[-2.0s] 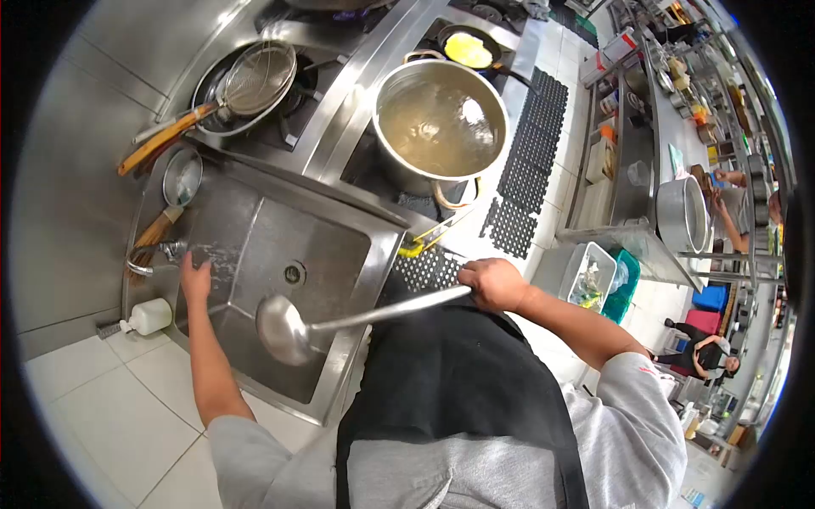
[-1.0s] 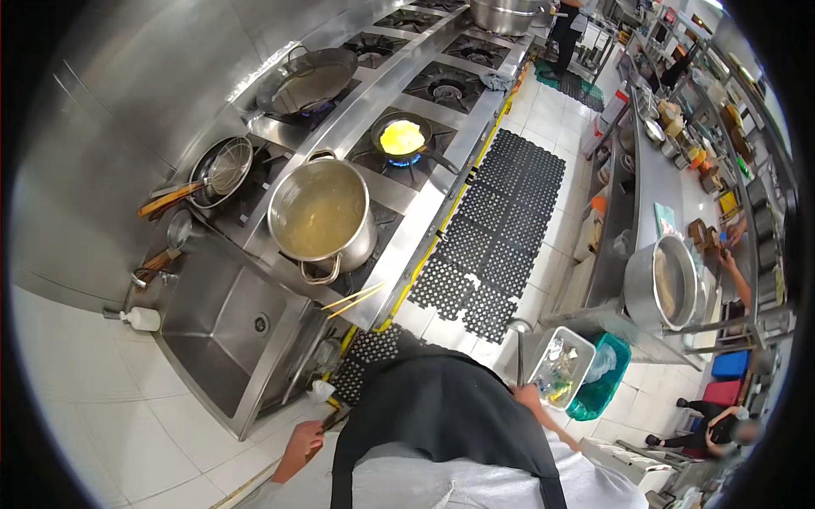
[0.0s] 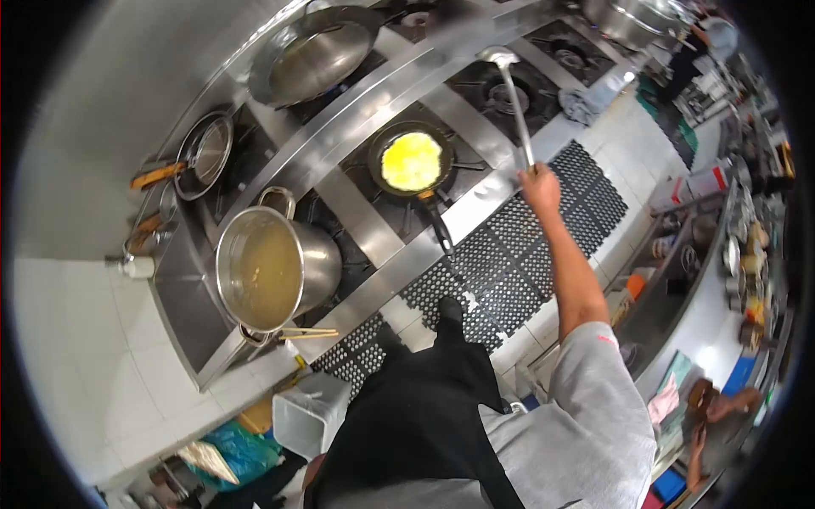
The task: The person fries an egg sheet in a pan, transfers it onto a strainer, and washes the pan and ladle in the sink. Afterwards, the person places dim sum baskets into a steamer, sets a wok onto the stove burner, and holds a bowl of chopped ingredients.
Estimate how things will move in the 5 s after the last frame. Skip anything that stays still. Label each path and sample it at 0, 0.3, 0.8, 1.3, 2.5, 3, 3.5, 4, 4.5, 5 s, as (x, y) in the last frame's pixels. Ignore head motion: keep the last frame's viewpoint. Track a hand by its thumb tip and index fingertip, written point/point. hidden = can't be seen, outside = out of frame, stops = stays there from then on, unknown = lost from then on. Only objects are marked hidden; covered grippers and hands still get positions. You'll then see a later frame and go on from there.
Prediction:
long steel ladle with wooden handle: (517, 112) (503, 103) (507, 111) stops
small black frying pan: (411, 160) (411, 160) (416, 153) (308, 144) (176, 333) (113, 317) (167, 327) (178, 344) (173, 335) (199, 358)
yellow egg sheet: (411, 162) (411, 162) (408, 158) (312, 146) (176, 335) (95, 312) (173, 336) (173, 343) (178, 341) (203, 362)
left hand: (323, 449)/(325, 445) (330, 464)/(333, 463) (341, 459)/(344, 455) (334, 438)/(336, 433) (326, 470)/(330, 466) (314, 469)/(319, 465) (326, 478)/(333, 474) (316, 471)/(322, 467) (322, 467)/(324, 463) (222, 393)/(231, 387)
right hand: (520, 172)/(533, 174) (497, 161)/(511, 153) (434, 213)/(434, 230) (346, 226)/(346, 251) (186, 355)/(195, 364) (131, 348)/(141, 356) (181, 350)/(190, 358) (194, 366)/(205, 375) (198, 366)/(209, 373) (234, 403)/(237, 397)

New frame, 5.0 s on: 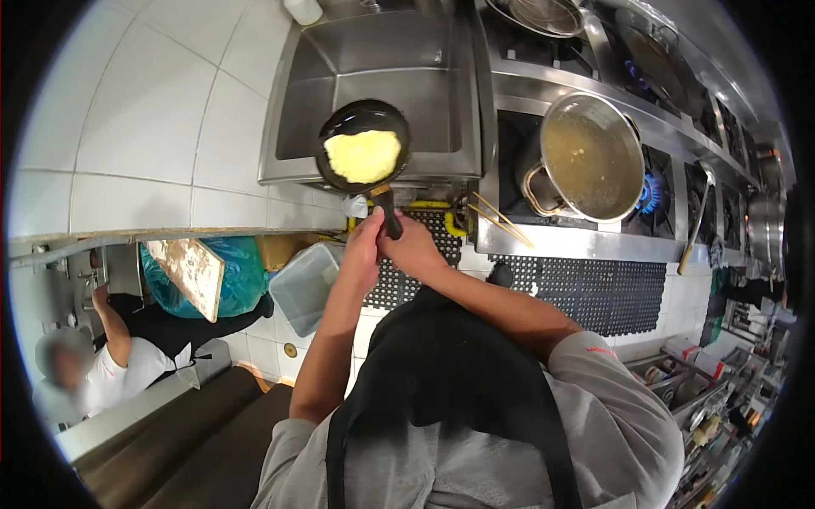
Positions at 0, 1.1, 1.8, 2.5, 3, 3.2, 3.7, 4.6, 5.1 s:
small black frying pan: (364, 146) (354, 215) (362, 227) (362, 231) (370, 232) (373, 229) (373, 224) (377, 212) (348, 154)
yellow egg sheet: (363, 155) (350, 220) (345, 247) (362, 227) (365, 243) (369, 236) (371, 233) (375, 221) (348, 164)
wooden chopstick: (498, 225) (434, 209) (399, 234) (410, 216) (417, 220) (418, 217) (466, 227) (495, 226) (496, 226)
left hand: (375, 214)/(390, 216) (369, 290)/(370, 302) (373, 308)/(363, 314) (367, 315)/(341, 289) (375, 317)/(352, 289) (377, 315)/(354, 288) (376, 311)/(355, 285) (374, 304)/(354, 277) (376, 250)/(340, 216)
right hand: (381, 239)/(386, 232) (465, 234)/(464, 228) (419, 234)/(420, 234) (428, 223)/(427, 221) (440, 229)/(437, 225) (438, 227)/(436, 224) (486, 251)/(487, 246) (508, 248)/(510, 237) (345, 243)/(346, 251)

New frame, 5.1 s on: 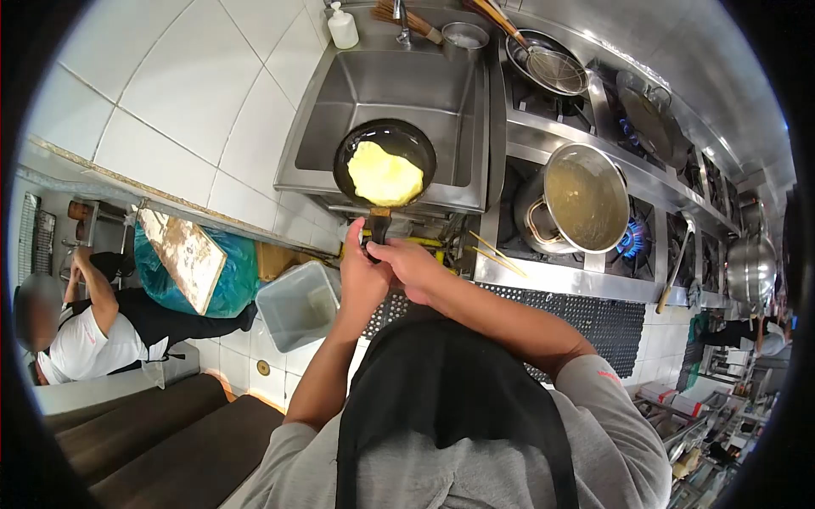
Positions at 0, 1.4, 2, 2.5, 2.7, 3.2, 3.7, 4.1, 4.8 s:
small black frying pan: (385, 165) (445, 96) (449, 85) (459, 86) (469, 86) (579, 30) (556, 28) (558, 19) (582, 7)
yellow egg sheet: (383, 174) (433, 101) (443, 104) (455, 104) (465, 108) (580, 79) (557, 70) (550, 73) (549, 45)
wire strainer with wooden handle: (555, 70) (555, 70) (555, 70) (553, 63) (548, 63) (547, 64) (532, 56) (535, 51) (541, 42)
left hand: (395, 256)/(364, 222) (350, 139)/(352, 142) outside outside (441, 6)/(456, 26) (466, 56)/(484, 66) (453, 52)/(471, 61) (457, 43)/(473, 53) (472, 33)/(485, 43)
right hand: (371, 243)/(367, 253) (453, 156)/(450, 167) (464, 147)/(460, 157) (464, 143)/(457, 150) (476, 145)/(467, 152) (571, 73)/(568, 87) (549, 65)/(547, 78) (552, 69)/(563, 73) (581, 57)/(592, 61)

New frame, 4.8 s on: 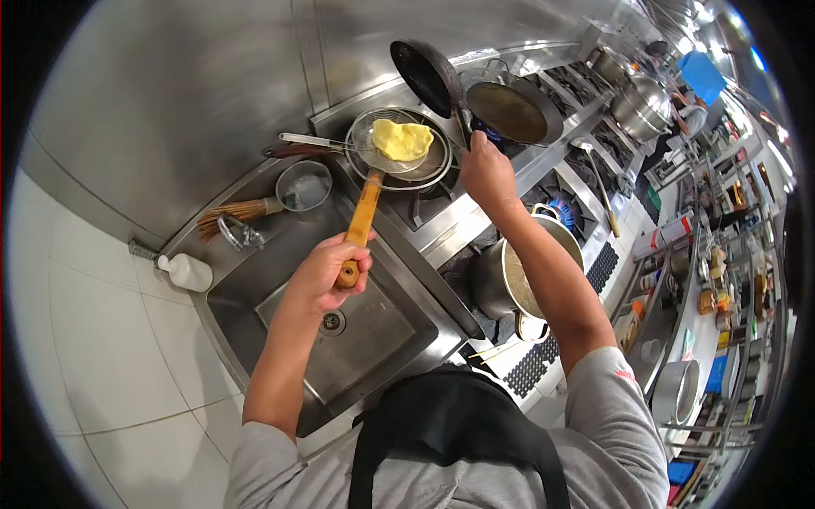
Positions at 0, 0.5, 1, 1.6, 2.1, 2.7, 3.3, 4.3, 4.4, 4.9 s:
small black frying pan: (427, 78) (433, 104) (308, 299) (281, 281) (291, 317) (299, 296) (299, 286) (301, 293) (310, 295) (290, 299)
yellow egg sheet: (401, 140) (418, 148) stops
wire strainer with wooden handle: (390, 141) (407, 153) stops
soapy scouring sponge: (306, 191) (306, 191) (306, 191) (306, 191) (306, 191) (299, 189) (288, 267) (307, 315) (303, 300) (306, 304)
left hand: (364, 249)/(374, 236) (359, 233)/(377, 237) (246, 255)/(254, 263) (294, 325)/(315, 337) (303, 333)/(310, 334) (330, 342)/(329, 344) (323, 335)/(331, 345) (324, 346)/(330, 357) (327, 347)/(332, 358) (301, 337)/(310, 343)
right hand: (465, 151)/(478, 148) (466, 160)/(463, 168) (414, 335)/(417, 324) (313, 314)/(328, 318) (344, 325)/(356, 316) (299, 199)/(304, 180) (290, 276)/(290, 259) (316, 312)/(301, 302) (309, 299)/(294, 286) (313, 305)/(301, 298)

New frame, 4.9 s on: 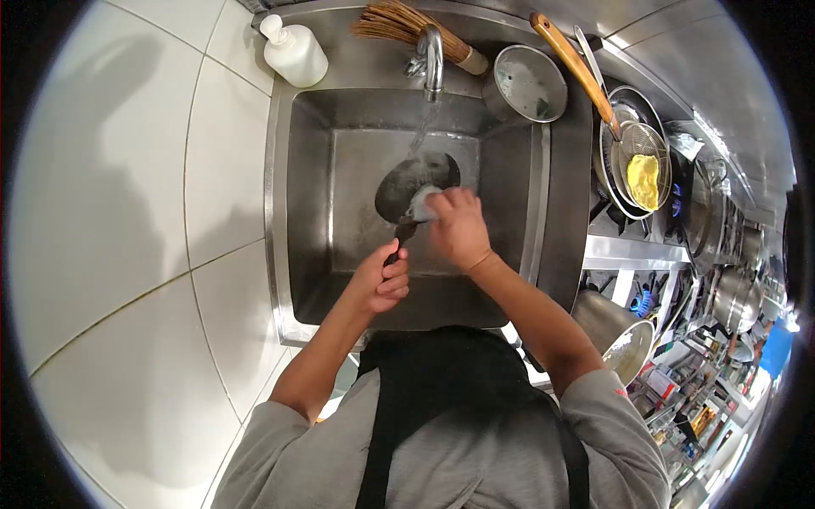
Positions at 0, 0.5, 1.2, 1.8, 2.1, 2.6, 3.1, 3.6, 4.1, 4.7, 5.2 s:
small black frying pan: (416, 188) (422, 162) (390, 144) (418, 178) (400, 163) (421, 170) (401, 193) (362, 269) (598, 447) (521, 474) (582, 362)
soapy scouring sponge: (425, 202) (514, 77) (524, 84) (524, 84) (524, 84) (524, 84) (524, 84) hidden hidden hidden hidden
left hand: (396, 242)/(402, 257) (410, 185)/(416, 197) (404, 149)/(410, 151) (403, 246)/(411, 270) (396, 239)/(400, 264) (410, 244)/(410, 264) (360, 262)/(342, 261) (342, 346)/(344, 357) (539, 467)/(529, 465) (515, 462)/(518, 453) (566, 371)/(566, 371)
right hand: (438, 217)/(432, 199) (520, 92)/(518, 72) (407, 121)/(396, 118) (413, 146)/(423, 144) (400, 217)/(412, 206) (413, 75)/(406, 83) (436, 122)/(442, 92) (467, 392)/(469, 377) (498, 459)/(495, 453) (407, 465)/(401, 460) (456, 469)/(448, 465)

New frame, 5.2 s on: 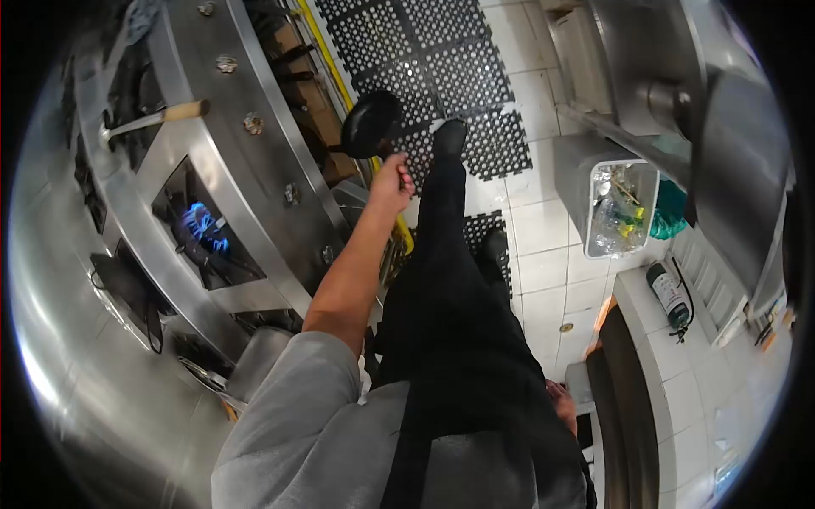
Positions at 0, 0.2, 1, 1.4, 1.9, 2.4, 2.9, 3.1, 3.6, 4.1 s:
small black frying pan: (372, 125) (345, 128) hidden hidden hidden hidden hidden hidden hidden hidden
left hand: (403, 155)/(399, 163) (365, 144)/(363, 150) (324, 144)/(339, 145) (345, 99)/(341, 80) (304, 68)/(318, 56) outside unknown
right hand: (550, 385)/(548, 380) (559, 375)/(555, 376) (587, 363)/(580, 362) (589, 298)/(577, 301) (580, 25)/(556, 45) unknown

